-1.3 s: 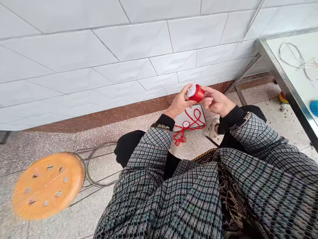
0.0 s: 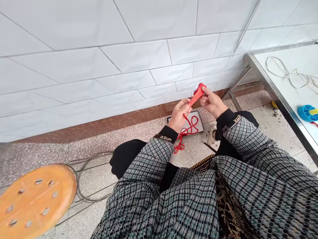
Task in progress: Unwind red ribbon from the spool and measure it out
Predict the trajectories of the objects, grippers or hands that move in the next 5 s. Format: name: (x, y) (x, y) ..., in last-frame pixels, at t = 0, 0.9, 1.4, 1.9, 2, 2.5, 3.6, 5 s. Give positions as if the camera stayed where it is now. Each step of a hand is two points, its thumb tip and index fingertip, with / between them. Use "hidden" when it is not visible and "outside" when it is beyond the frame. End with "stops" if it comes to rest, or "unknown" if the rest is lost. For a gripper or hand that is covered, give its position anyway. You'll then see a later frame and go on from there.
spool of red ribbon: (200, 91) (207, 79) (197, 85) (194, 88) (194, 89) (194, 93) (192, 100) (198, 93)
right hand: (201, 87)/(204, 90) (204, 75)/(208, 84) (194, 87)/(196, 92) (190, 87)/(194, 94) (189, 88)/(194, 95) (191, 89)/(196, 95) (196, 96)/(197, 96) (199, 87)/(201, 89)

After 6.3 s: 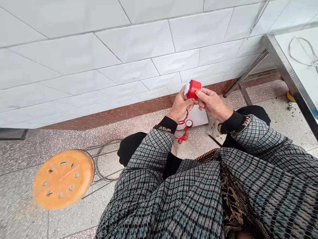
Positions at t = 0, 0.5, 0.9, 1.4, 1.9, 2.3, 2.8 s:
spool of red ribbon: (193, 90) (206, 85) (199, 91) (197, 103) (194, 93) (205, 88) (199, 93)
left hand: (198, 98)/(195, 88) (202, 98)/(200, 102) (196, 101)/(194, 88) (196, 114)/(198, 93) (199, 102)/(192, 86) (204, 99)/(201, 102) (201, 101)/(195, 96)
right hand: (192, 88)/(199, 94) (209, 81)/(212, 83) (203, 87)/(205, 88) (199, 97)/(201, 99) (193, 89)/(196, 96) (202, 78)/(207, 85) (200, 87)/(202, 89)

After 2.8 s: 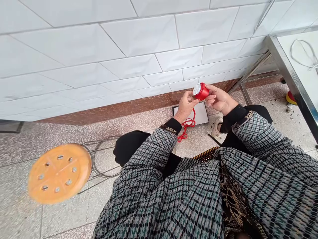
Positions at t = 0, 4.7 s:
spool of red ribbon: (201, 92) (222, 66)
right hand: (202, 85)/(203, 87) (218, 62)/(216, 69)

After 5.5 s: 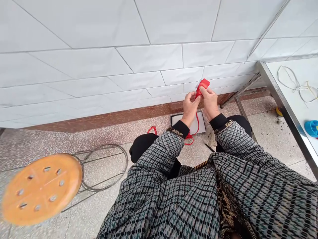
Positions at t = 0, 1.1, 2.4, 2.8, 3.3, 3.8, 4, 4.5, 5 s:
spool of red ribbon: (203, 86) (204, 94) (203, 98) (201, 103) (200, 101) (208, 96) (207, 96) (208, 98) (204, 100)
left hand: (201, 96)/(198, 95) (200, 103)/(200, 109) (199, 105)/(197, 103) (201, 111)/(200, 96) (202, 108)/(196, 95) (202, 104)/(200, 107) (202, 103)/(200, 107) (202, 104)/(195, 114) (202, 108)/(189, 111)
right hand: (200, 84)/(199, 89) (205, 87)/(205, 93) (204, 91)/(204, 96) (202, 95)/(203, 100) (202, 95)/(200, 101) (208, 88)/(207, 92) (208, 89)/(207, 92) (209, 92)/(210, 92) (207, 95)/(209, 97)

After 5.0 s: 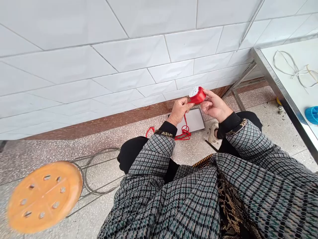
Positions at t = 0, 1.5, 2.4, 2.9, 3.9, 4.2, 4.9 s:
left hand: (196, 104)/(183, 107) (199, 111)/(195, 92) (199, 101)/(196, 92) (197, 101)/(195, 102) (201, 107)/(199, 112) (200, 108)/(197, 112) (198, 107)/(191, 112)
right hand: (200, 90)/(203, 91) (199, 92)/(199, 98) (193, 89)/(198, 100) (202, 93)/(204, 96) (201, 95)/(201, 97) stops

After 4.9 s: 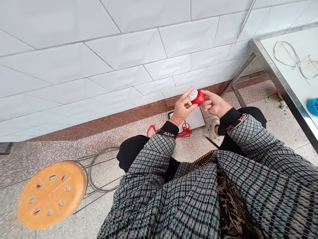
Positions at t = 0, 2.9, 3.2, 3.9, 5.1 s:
spool of red ribbon: (197, 97) (223, 76) (206, 77) (219, 64) (190, 80)
right hand: (200, 91)/(201, 94) (223, 68)/(220, 76) (203, 73)/(203, 80) (218, 56)/(218, 68) (187, 75)/(189, 83)

